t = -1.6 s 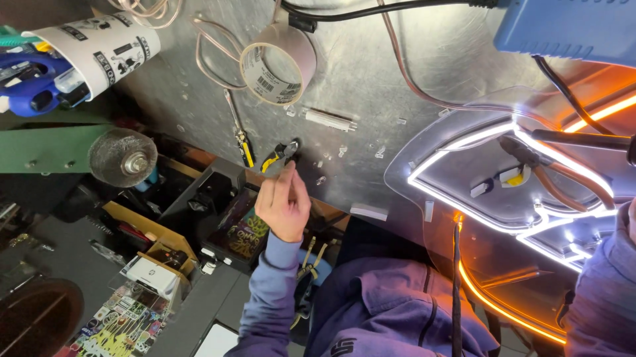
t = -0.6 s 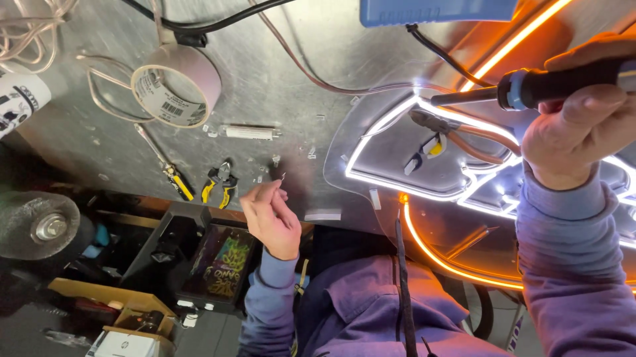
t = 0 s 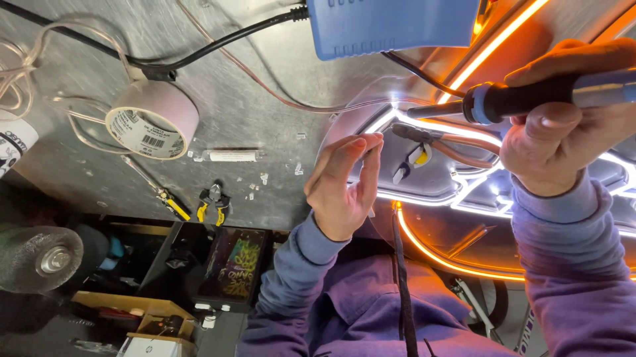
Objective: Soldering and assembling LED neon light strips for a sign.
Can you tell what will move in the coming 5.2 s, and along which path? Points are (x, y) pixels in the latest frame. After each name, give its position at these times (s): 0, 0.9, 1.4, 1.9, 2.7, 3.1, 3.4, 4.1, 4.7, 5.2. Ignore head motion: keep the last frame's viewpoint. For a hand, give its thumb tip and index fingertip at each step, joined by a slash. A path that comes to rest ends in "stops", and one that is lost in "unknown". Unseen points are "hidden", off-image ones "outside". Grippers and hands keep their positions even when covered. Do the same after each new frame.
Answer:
blue and black soldering iron: (517, 99) (513, 97) (502, 100) (486, 97) (484, 99) (485, 99) (487, 98) (523, 100) (512, 96) (514, 95)
left hand: (380, 146)/(362, 138) (387, 131)/(388, 124) (384, 128)/(385, 119) (380, 125)/(377, 114) (384, 120)/(379, 109) (384, 121)/(374, 109) (378, 119)/(364, 107) (375, 115)/(365, 99) (379, 106)/(373, 83) (383, 101)/(387, 75)
right hand: (557, 123)/(522, 72) (543, 114)/(517, 74) (519, 122)/(503, 77) (480, 117)/(485, 79) (470, 120)/(481, 81) (474, 122)/(493, 84) (476, 123)/(482, 77) (581, 118)/(533, 70) (552, 122)/(514, 82) (557, 123)/(514, 81)

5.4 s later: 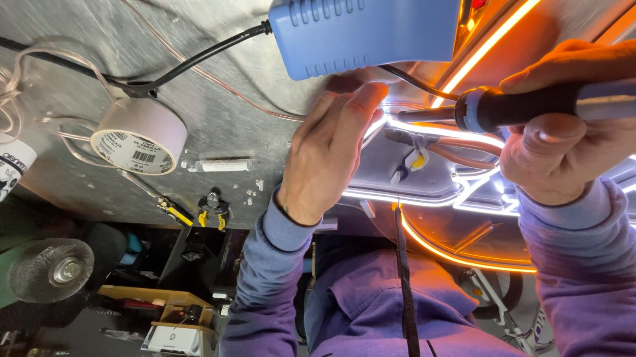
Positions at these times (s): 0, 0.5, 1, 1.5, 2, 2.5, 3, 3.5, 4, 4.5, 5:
blue and black soldering iron: (510, 109) (511, 106) (509, 102) (506, 104) (505, 103) (508, 103) (512, 103) (509, 101) (531, 92) (535, 76) (524, 72)
left hand: (368, 117)/(376, 89) (368, 121)/(389, 78) (377, 122)/(393, 98) (377, 117)/(387, 97) (372, 118)/(377, 103) (370, 123)/(376, 101) (370, 120)/(376, 101) (369, 119)/(385, 94) (353, 110)/(356, 97) (375, 100)/(381, 84) (377, 95)/(385, 71)
right hand: (558, 144)/(512, 87) (556, 145)/(516, 85) (558, 131)/(514, 81) (552, 135)/(507, 85) (552, 135)/(506, 84) (555, 131)/(513, 77) (569, 133)/(515, 77) (564, 124)/(516, 76) (598, 105)/(536, 64) (613, 80)/(540, 55) (553, 68)/(506, 66)

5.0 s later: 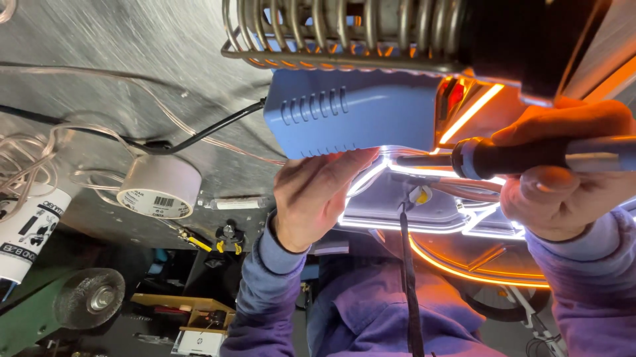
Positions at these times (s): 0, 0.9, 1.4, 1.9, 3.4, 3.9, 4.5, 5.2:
left hand: (365, 161)/(368, 150) (366, 183)/(380, 166) (370, 180)/(384, 162) (373, 180)/(385, 161) (367, 179)/(382, 161) (364, 180)/(375, 161) (364, 177)/(375, 159) (361, 175)/(370, 161)
right hand: (529, 167)/(491, 141) (540, 175)/(507, 130) (574, 142)/(518, 144) (576, 137)/(519, 144) (554, 193)/(521, 128) (548, 186)/(509, 132) (551, 181)/(510, 132) (547, 176)/(511, 134)

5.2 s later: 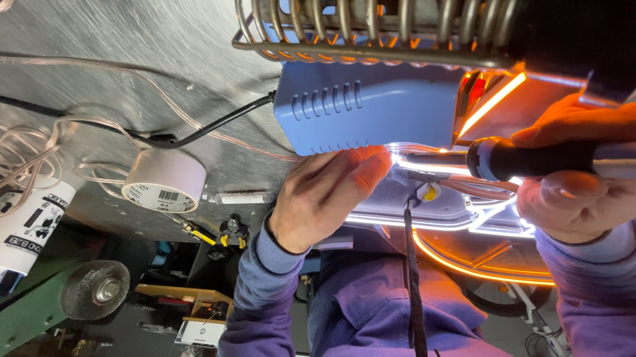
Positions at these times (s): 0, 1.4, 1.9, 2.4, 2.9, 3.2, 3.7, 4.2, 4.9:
blue and black soldering iron: (521, 160) outside hidden hidden hidden hidden hidden hidden hidden
orange-handled pliers: (450, 182) (450, 182) (450, 182) (450, 182) (450, 182) (443, 182) (442, 186) (441, 197) (621, 202)
small yellow cap: (430, 193) (430, 193) (430, 193) (430, 193) (430, 193) (430, 193) (430, 193) (429, 198) (426, 206)
small coil of solder wire: hidden (324, 179) (316, 185) (308, 191) (300, 197) stops
left hand: (374, 175)/(383, 161) (309, 232)/(324, 231) (299, 263)/(321, 267) (292, 275)/(315, 283) (365, 300)/(370, 302) (362, 295)/(369, 300) (382, 277)/(395, 275) (419, 248)/(430, 237) (433, 246)/(435, 242)
right hand: (568, 178)/(528, 133) outside unknown

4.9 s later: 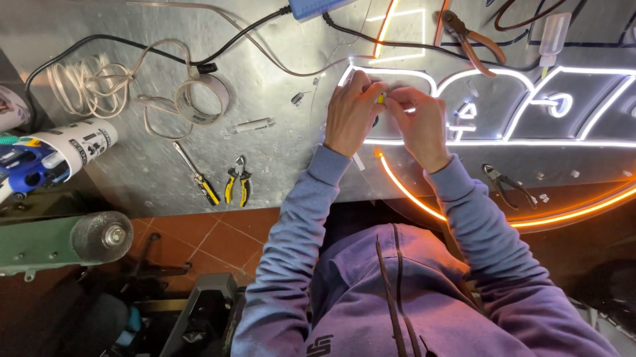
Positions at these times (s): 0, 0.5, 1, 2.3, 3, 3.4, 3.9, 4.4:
small yellow cap: (381, 98) (381, 102) (388, 105) hidden (285, 96) stops
left hand: (387, 104)/(384, 89) (389, 111)/(383, 100) (394, 112)/(385, 109) (384, 116)/(390, 110) (345, 107)/(341, 100) (389, 115)/(384, 95) stops

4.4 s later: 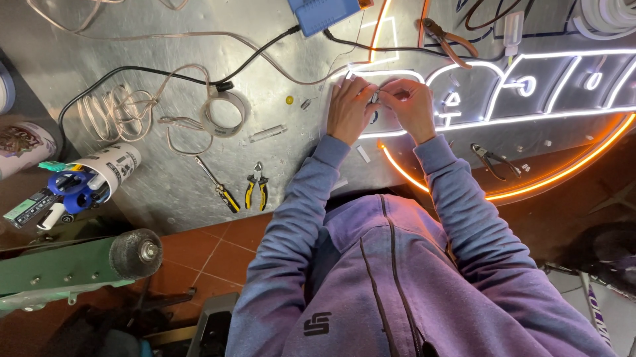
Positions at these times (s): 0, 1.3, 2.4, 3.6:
left hand: (382, 105)/(376, 89) (373, 105)/(371, 86) (353, 88)/(352, 81) (355, 98)/(361, 78)

